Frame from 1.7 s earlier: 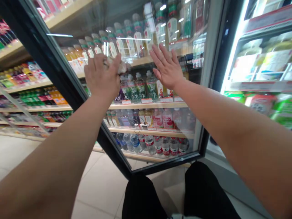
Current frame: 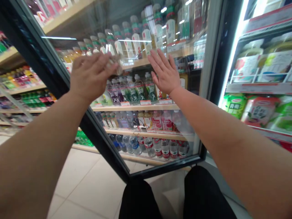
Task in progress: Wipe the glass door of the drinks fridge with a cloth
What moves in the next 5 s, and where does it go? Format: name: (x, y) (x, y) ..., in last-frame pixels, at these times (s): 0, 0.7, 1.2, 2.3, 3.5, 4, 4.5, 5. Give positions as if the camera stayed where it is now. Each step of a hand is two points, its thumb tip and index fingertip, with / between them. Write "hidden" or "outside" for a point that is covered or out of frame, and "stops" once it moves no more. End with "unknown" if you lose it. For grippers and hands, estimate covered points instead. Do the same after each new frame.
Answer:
crumpled beige cloth: (114, 63) (94, 31) (124, 66) (100, 27) (132, 33) (121, 73) (117, 23) (130, 72)
left hand: (110, 75)/(117, 66) (96, 53)/(93, 31) (118, 84)/(126, 70) (100, 49)/(101, 29) (132, 49)/(136, 33) (116, 87)/(123, 77) (109, 35)/(113, 12) (124, 78)/(131, 72)
right hand: (153, 73)/(146, 57) (154, 73)/(147, 56) (154, 74)/(147, 57) (152, 78)/(142, 63) stops

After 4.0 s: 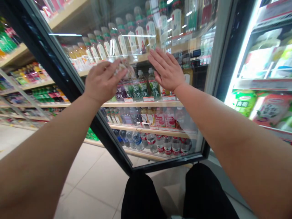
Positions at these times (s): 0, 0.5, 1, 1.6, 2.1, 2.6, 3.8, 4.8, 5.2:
crumpled beige cloth: (124, 68) (120, 13) (133, 66) (145, 57) (133, 72) (115, 32) (136, 27) (144, 64) (147, 76)
left hand: (120, 82)/(126, 71) (112, 27)/(116, 2) (127, 72)/(135, 67) (139, 72)/(145, 54) (122, 79)/(114, 50) (120, 80)/(114, 56) (123, 80)/(114, 56) (121, 80)/(114, 57) (121, 80)/(114, 56)
right hand: (156, 73)/(146, 57) (156, 73)/(146, 57) (156, 74)/(146, 57) (156, 74)/(148, 53) (137, 76)/(125, 71) (121, 46)/(108, 30) (108, 29)/(93, 16) (117, 33)/(103, 21) (142, 91)/(129, 90)

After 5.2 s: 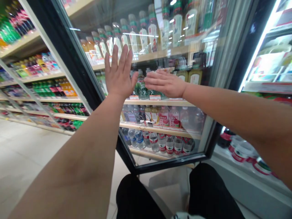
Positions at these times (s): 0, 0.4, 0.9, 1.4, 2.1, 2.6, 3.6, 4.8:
crumpled beige cloth: (163, 72) (166, 72) (168, 71) (166, 50) (163, 14) (168, 60) (195, 73) (204, 28)
right hand: (157, 87)/(144, 86) (156, 30)/(143, 11) (162, 87)/(149, 86) (145, 40)/(126, 25) (168, 32)/(158, 13) (172, 71)/(163, 56) (184, 80)/(173, 73) (203, 40)/(197, 19)

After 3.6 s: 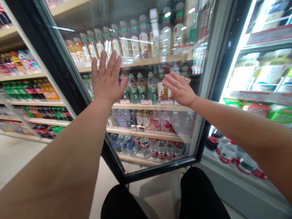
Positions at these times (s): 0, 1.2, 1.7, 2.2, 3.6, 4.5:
crumpled beige cloth: (182, 80) (189, 42) (191, 46) (202, 34) hidden hidden
right hand: (173, 87)/(162, 80) (189, 52)/(183, 34) (194, 55)/(187, 40) (196, 54)/(191, 37) (153, 49)/(139, 35) (157, 60)/(140, 46)

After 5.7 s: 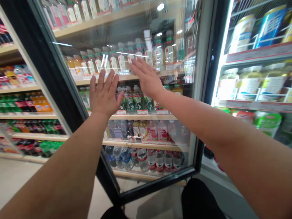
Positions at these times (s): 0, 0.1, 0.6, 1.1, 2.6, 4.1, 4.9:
crumpled beige cloth: hidden (149, 86) (156, 82) (134, 62) (150, 102) (143, 76) (149, 104)
left hand: (124, 94)/(120, 74) (124, 94)/(119, 74) (124, 96)/(119, 75) (124, 94)/(120, 75) (125, 92)/(118, 76) (124, 92)/(117, 76) (147, 109)/(152, 97)
right hand: (142, 77)/(127, 66) (140, 92)/(125, 88) (144, 86)/(129, 82) (143, 71)/(127, 60) (144, 112)/(134, 114) (150, 84)/(135, 74) (150, 105)/(144, 88)

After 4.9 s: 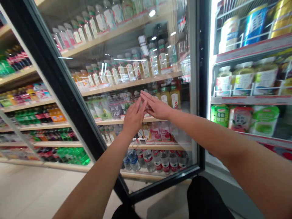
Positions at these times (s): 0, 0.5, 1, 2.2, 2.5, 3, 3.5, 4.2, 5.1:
crumpled beige cloth: (146, 108) (154, 120) (155, 110) (150, 102) (147, 85) (148, 86) (142, 117) (119, 91) (125, 93)
left hand: (144, 113)/(148, 102) (154, 123)/(157, 116) (155, 117)/(161, 111) (149, 113)/(155, 107) (149, 96)/(154, 89) (149, 99)/(154, 92) (136, 124)/(145, 121) (122, 105)/(129, 97) (134, 111)/(139, 102)
right hand: (147, 108)/(140, 94) (163, 106)/(160, 96) stops

